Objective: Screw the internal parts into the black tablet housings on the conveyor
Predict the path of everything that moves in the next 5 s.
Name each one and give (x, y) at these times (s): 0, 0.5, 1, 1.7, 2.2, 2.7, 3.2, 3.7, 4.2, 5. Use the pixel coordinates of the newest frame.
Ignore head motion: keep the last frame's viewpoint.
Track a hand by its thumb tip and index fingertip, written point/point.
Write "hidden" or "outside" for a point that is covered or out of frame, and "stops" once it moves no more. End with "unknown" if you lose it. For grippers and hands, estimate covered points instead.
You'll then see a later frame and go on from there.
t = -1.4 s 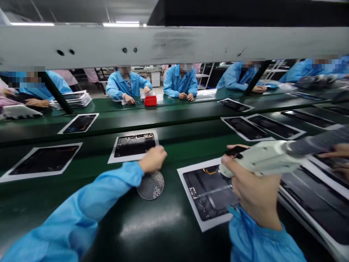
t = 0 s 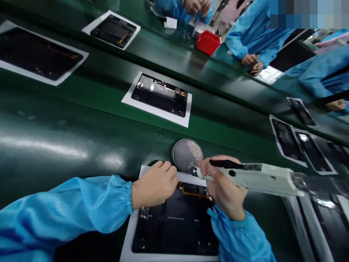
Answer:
white electric screwdriver: (254, 177) (254, 178) (254, 178) (274, 206) (271, 210) (253, 203) (249, 200) (248, 203) (257, 176) (254, 174)
left hand: (170, 183)/(170, 183) (169, 185)/(169, 185) (176, 185)/(174, 188) (179, 185)/(178, 184) (180, 186)/(177, 186) (178, 197)/(174, 193) (178, 196)/(175, 193) (180, 195)/(176, 190) (183, 203)/(181, 187) (183, 206)/(182, 186)
right hand: (211, 167)/(218, 159) (211, 169)/(217, 161) (211, 168)/(216, 161) (229, 186)/(238, 176) (212, 188)/(219, 178) (205, 190)/(210, 180) (203, 188)/(208, 178) (201, 189)/(206, 181) (216, 166)/(222, 157) (210, 165)/(218, 157)

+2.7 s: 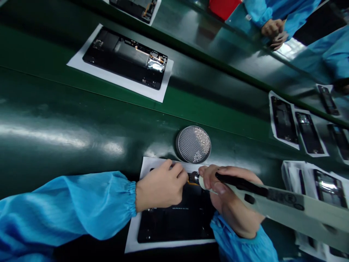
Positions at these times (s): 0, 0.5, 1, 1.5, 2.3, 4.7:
white electric screwdriver: (278, 204) (273, 200) (269, 202) (283, 171) (280, 169) hidden
black tablet housing on white sheet: (176, 208) (177, 208) (175, 206) (176, 206) (177, 207) (147, 131)
left hand: (181, 186)/(177, 182) (181, 185)/(177, 181) (183, 184)/(179, 179) (186, 192)/(184, 175) (186, 195)/(185, 175) (189, 104)/(182, 110)
right hand: (214, 183)/(223, 174) (211, 181)/(220, 172) (209, 182)/(217, 175) (228, 157)/(238, 148) (221, 156)/(233, 148) unknown

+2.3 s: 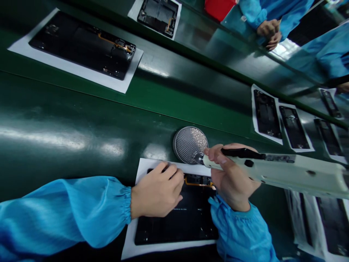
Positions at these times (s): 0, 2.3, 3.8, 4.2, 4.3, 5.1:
white electric screwdriver: (275, 170) hidden (316, 147) outside outside outside
black tablet housing on white sheet: (177, 209) (146, 132) (129, 73) stops
black tablet housing on white sheet: (267, 114) (267, 114) (267, 114) (256, 97) (253, 93) (186, 215)
left hand: (184, 197)/(182, 176) (185, 105)/(178, 111) unknown

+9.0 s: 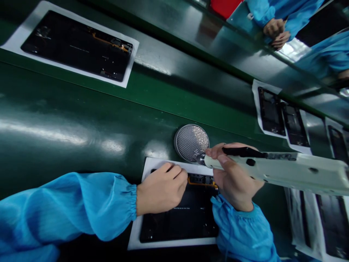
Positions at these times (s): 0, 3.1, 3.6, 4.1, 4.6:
white electric screwdriver: (278, 169) outside outside outside outside
black tablet housing on white sheet: (179, 208) (146, 72) stops
black tablet housing on white sheet: (271, 111) (271, 111) (265, 137) (257, 173) (194, 208)
left hand: (183, 186)/(184, 177) (237, 108)/(238, 99) unknown
right hand: (220, 155)/(230, 148) (328, 168)/(333, 154) outside outside (274, 164)/(292, 153)

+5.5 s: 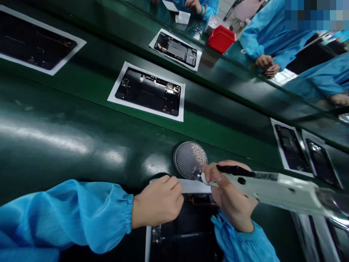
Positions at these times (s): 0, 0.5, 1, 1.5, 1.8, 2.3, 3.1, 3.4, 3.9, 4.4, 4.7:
white electric screwdriver: (264, 189) (321, 243) (303, 248) (284, 235) (288, 238) (302, 211) (275, 199) (274, 198) (290, 236) (277, 232) (277, 234)
black tablet housing on white sheet: (184, 231) (191, 241) (193, 244) (189, 242) (189, 242) (189, 243) (186, 241) stops
left hand: (179, 197)/(174, 200) (186, 195)/(183, 195) (189, 201)/(183, 199) (188, 208)/(182, 206) (188, 213)/(184, 204) (189, 219)/(191, 200) (189, 221)/(193, 200) (190, 222)/(193, 200) (189, 215)/(188, 201) stops
right hand: (216, 174)/(224, 166) (253, 207)/(266, 198) (226, 209)/(237, 202) (218, 204)/(228, 196) (216, 207)/(225, 202) (231, 186)/(243, 177) (218, 181)/(229, 174) (219, 182)/(228, 175) (231, 213)/(241, 202) (217, 207)/(223, 198) (216, 208)/(221, 199)

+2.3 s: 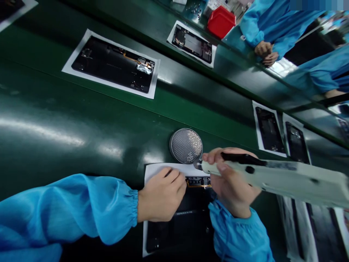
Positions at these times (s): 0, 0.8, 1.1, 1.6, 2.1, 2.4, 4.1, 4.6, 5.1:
white electric screwdriver: (278, 177) (257, 170) (256, 170) (266, 198) (255, 196) (255, 198) hidden hidden (343, 171)
black tablet housing on white sheet: (181, 215) (179, 214) (179, 214) (181, 214) (180, 214) (180, 214) (192, 200) (187, 82) (179, 79)
left hand: (182, 197)/(185, 181) (182, 199)/(186, 181) (183, 199)/(186, 181) (182, 194)/(182, 182) (182, 196)/(182, 184) (182, 196)/(182, 184) (171, 171)/(177, 170) (202, 69)/(201, 61) (217, 128)/(213, 126)
right hand: (220, 163)/(230, 154) (209, 161)/(219, 153) (209, 161)/(218, 154) (218, 185)/(227, 175) (206, 183)/(212, 174) (205, 183)/(210, 174) unknown

